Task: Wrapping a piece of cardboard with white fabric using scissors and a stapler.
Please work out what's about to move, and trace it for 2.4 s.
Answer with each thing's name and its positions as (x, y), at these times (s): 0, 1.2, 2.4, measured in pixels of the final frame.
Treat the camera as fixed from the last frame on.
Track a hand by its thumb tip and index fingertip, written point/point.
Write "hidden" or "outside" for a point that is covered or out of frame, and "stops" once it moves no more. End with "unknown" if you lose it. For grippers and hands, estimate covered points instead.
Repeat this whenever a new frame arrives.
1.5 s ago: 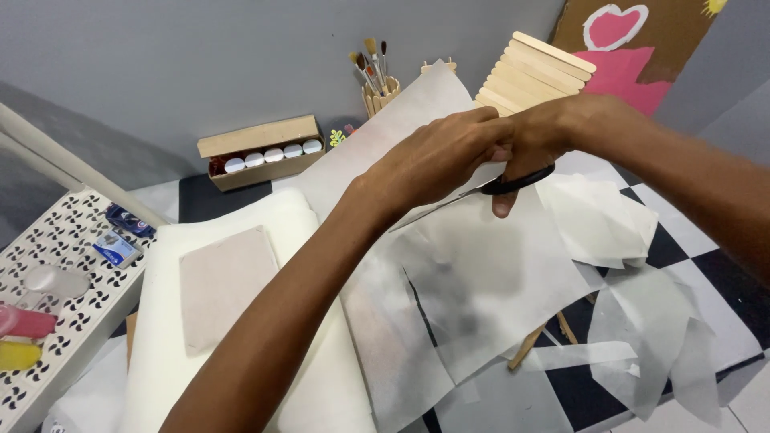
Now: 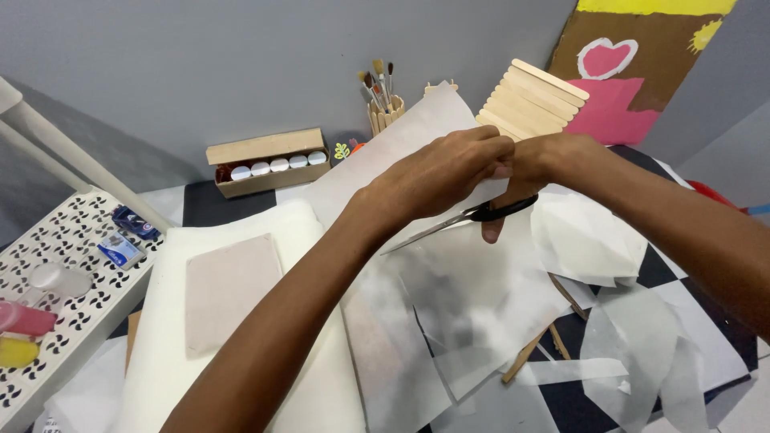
black-handled scissors: (469, 215) (467, 216) (541, 377)
large thin white fabric sheet: (443, 259) (434, 265) (445, 287)
left hand: (494, 173)/(505, 168) (488, 167)/(497, 161) (454, 251)/(450, 216)
right hand: (475, 249)/(508, 208) (481, 251)/(501, 221) (544, 429)/(506, 368)

